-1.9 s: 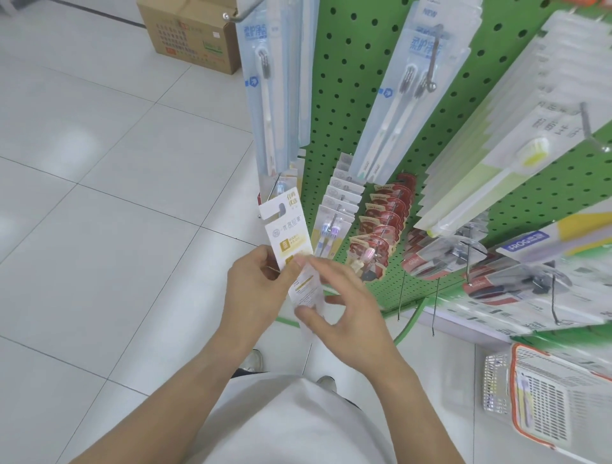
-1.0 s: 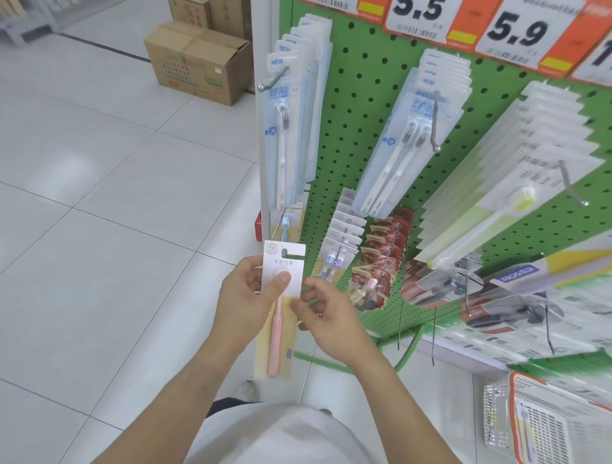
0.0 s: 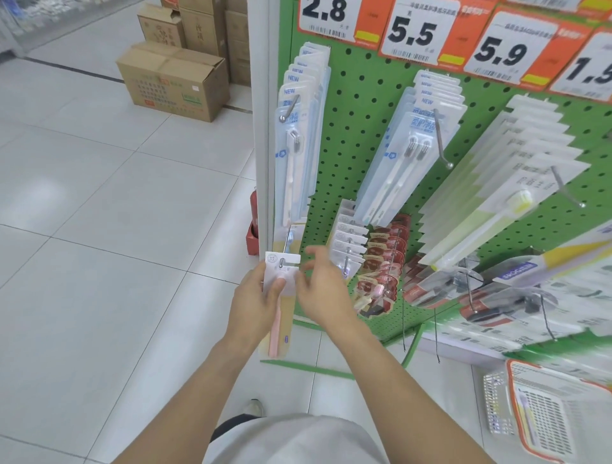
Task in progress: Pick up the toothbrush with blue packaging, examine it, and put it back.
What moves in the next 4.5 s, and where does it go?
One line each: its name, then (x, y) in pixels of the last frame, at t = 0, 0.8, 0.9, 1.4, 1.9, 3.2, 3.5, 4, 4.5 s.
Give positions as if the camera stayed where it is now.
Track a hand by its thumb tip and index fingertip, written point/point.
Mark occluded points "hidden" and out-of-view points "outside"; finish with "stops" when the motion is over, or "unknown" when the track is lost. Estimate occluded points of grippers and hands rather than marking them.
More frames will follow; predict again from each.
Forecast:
pink toothbrush pack: (278, 306) (273, 285) (272, 284) (273, 280) (274, 269) (286, 262) stops
blue toothbrush pack: (289, 238) (286, 238) (286, 238) (268, 243) (227, 299) (327, 342) (331, 333) (334, 331) (335, 321)
left hand: (280, 277)/(283, 265) (282, 226)/(281, 220) (282, 226)/(281, 224) (264, 223)/(265, 223) (210, 256)/(216, 265) (316, 301)/(321, 296) (322, 300)/(323, 298) (320, 296)/(325, 300) (322, 302)/(326, 292)
right hand: (300, 270)/(303, 252) (309, 264)/(295, 261) (310, 265)/(296, 262) (301, 257)/(293, 258) (297, 248)/(295, 251) (336, 324)/(335, 321) (339, 323)/(338, 318) (340, 341)/(341, 336) (340, 355)/(342, 335)

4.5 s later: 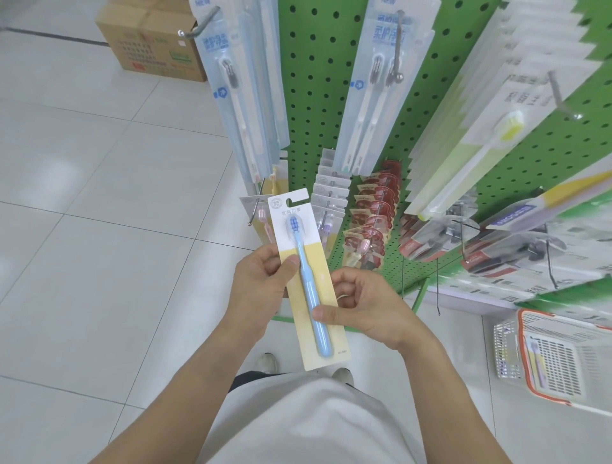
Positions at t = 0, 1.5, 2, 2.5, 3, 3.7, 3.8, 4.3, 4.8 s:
blue toothbrush pack: (308, 279) (317, 267) (327, 303) (328, 306) (306, 276) (309, 276) (311, 276) (293, 267) (275, 281)
left hand: (295, 260)/(299, 250) (306, 259)/(320, 249) (317, 286)/(333, 280) (316, 291)/(331, 287) (290, 267)/(300, 261) (312, 293)/(303, 252) (314, 293)/(308, 252) (304, 252)/(301, 244) (265, 258)/(280, 258)
right hand: (311, 313)/(317, 293) (320, 274)/(325, 256) (352, 251)/(367, 235) (329, 275)/(361, 237) (306, 324)/(314, 279) (313, 302)/(313, 299) (311, 302)/(314, 277) (302, 312)/(285, 266) (276, 271)/(285, 237)

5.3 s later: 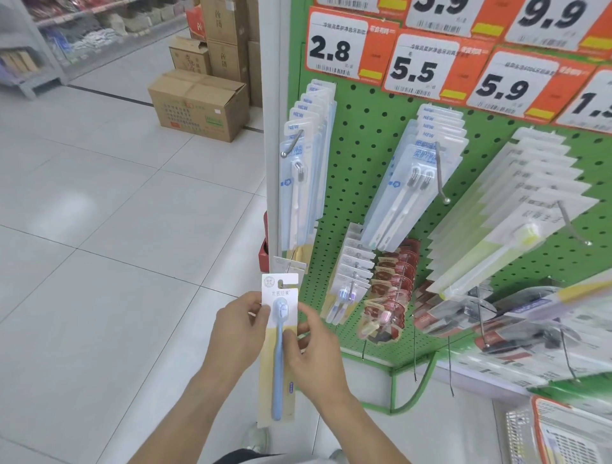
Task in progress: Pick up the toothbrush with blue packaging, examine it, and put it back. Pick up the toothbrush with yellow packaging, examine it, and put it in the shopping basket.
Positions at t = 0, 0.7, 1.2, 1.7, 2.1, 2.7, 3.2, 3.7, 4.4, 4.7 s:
blue toothbrush pack: (278, 349) (272, 324) (272, 309) (274, 298) (274, 297) (274, 297) (274, 297) (283, 283) (302, 292) (302, 292)
yellow toothbrush pack: (300, 252) (300, 252) (300, 252) (300, 252) (296, 248) (272, 253) (224, 306) (252, 369) (322, 382) (336, 380)
left hand: (263, 305)/(275, 303) (262, 297)/(272, 300) (264, 288)/(264, 297) (266, 234)/(270, 231) (292, 230)/(293, 226) (271, 227)/(271, 233) (217, 274)/(220, 277) (241, 312)/(246, 314) (329, 320)/(330, 315) (340, 337)/(345, 332)
right hand: (289, 329)/(288, 304) (298, 290)/(301, 269) (301, 279)/(295, 274) (303, 278)/(298, 274) (302, 279)/(299, 275) (303, 278)/(299, 276) (301, 278)/(295, 278) (306, 265)/(305, 264) (347, 333)/(342, 338) (367, 343)/(358, 342)

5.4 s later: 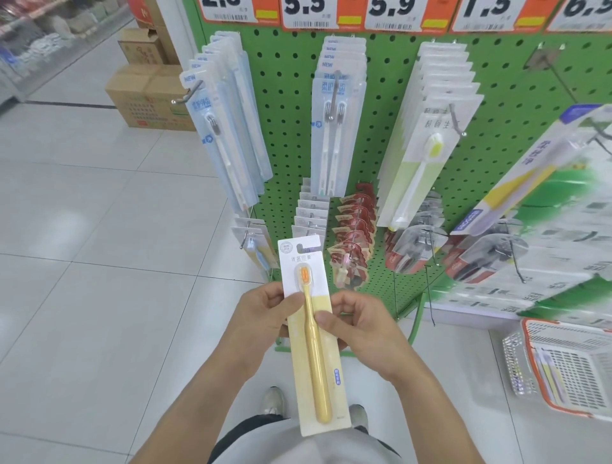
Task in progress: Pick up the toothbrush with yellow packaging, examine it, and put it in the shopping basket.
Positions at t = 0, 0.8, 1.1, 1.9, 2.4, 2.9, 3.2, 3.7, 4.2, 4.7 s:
yellow toothbrush pack: (314, 335) (316, 315) (315, 308) (322, 285) (320, 294) (311, 306) (310, 313) (309, 320) (293, 315) (284, 318)
left hand: (300, 296)/(309, 292) (304, 293)/(307, 290) (303, 288)/(306, 282) (316, 296)/(314, 280) (315, 297)/(317, 284) (302, 277)/(293, 265) (291, 272)/(283, 271) (286, 276)/(278, 272) (279, 288)/(265, 274) (270, 305)/(258, 276)
right hand: (317, 314)/(315, 313) (329, 322)/(325, 327) (329, 327)/(323, 320) (328, 317)/(325, 301) (329, 304)/(326, 291) (322, 330)/(337, 312) (325, 332)/(337, 319) (329, 334)/(342, 320) (308, 331)/(312, 308) (281, 338)/(289, 331)

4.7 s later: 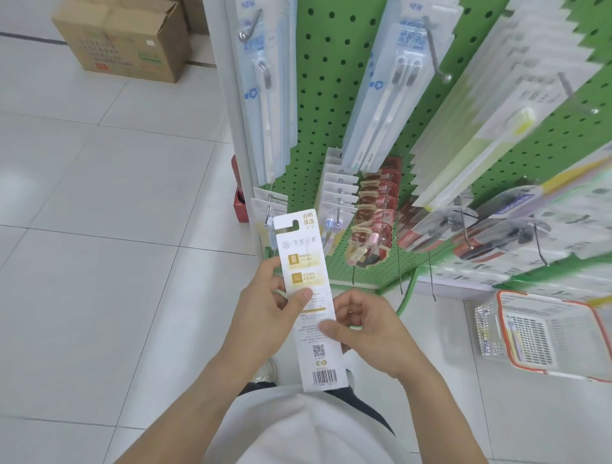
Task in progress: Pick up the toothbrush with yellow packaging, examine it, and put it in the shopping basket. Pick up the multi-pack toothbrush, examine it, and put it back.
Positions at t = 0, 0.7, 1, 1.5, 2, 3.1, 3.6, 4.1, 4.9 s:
yellow toothbrush pack: (311, 300) (378, 330) (466, 421) (539, 411) (563, 358) (510, 338) stops
left hand: (307, 290)/(292, 258) (403, 352)/(392, 374) (506, 426)/(513, 441) (598, 413)/(584, 428) (598, 349)/(600, 355) (578, 354)/(576, 357) outside (534, 447)/(529, 448) (348, 293)/(347, 284)
right hand: (320, 325)/(329, 317) (391, 400)/(406, 392) outside outside outside/(611, 379) (576, 363)/(572, 363) outside (553, 447)/(536, 434) (385, 292)/(376, 281)

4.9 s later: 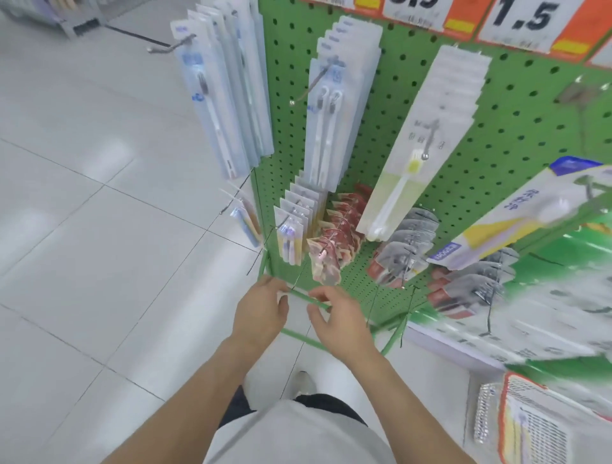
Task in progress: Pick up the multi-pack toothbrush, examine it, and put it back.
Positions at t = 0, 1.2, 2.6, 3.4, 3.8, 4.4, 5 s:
twin toothbrush pack: (289, 236) (276, 252) (259, 297) (273, 286) (276, 277) (267, 267) (267, 268)
left hand: (281, 296)/(286, 288) (267, 214)/(270, 217) (246, 219)/(252, 222) (247, 236)/(253, 239) (251, 257)/(259, 255) (249, 252)/(251, 244) (249, 253)/(250, 245)
right hand: (311, 304)/(309, 293) (279, 234)/(289, 215) (248, 266)/(257, 257) (260, 277)/(265, 274) (259, 272)/(270, 267) (245, 299)/(258, 280) (249, 325)/(265, 281)

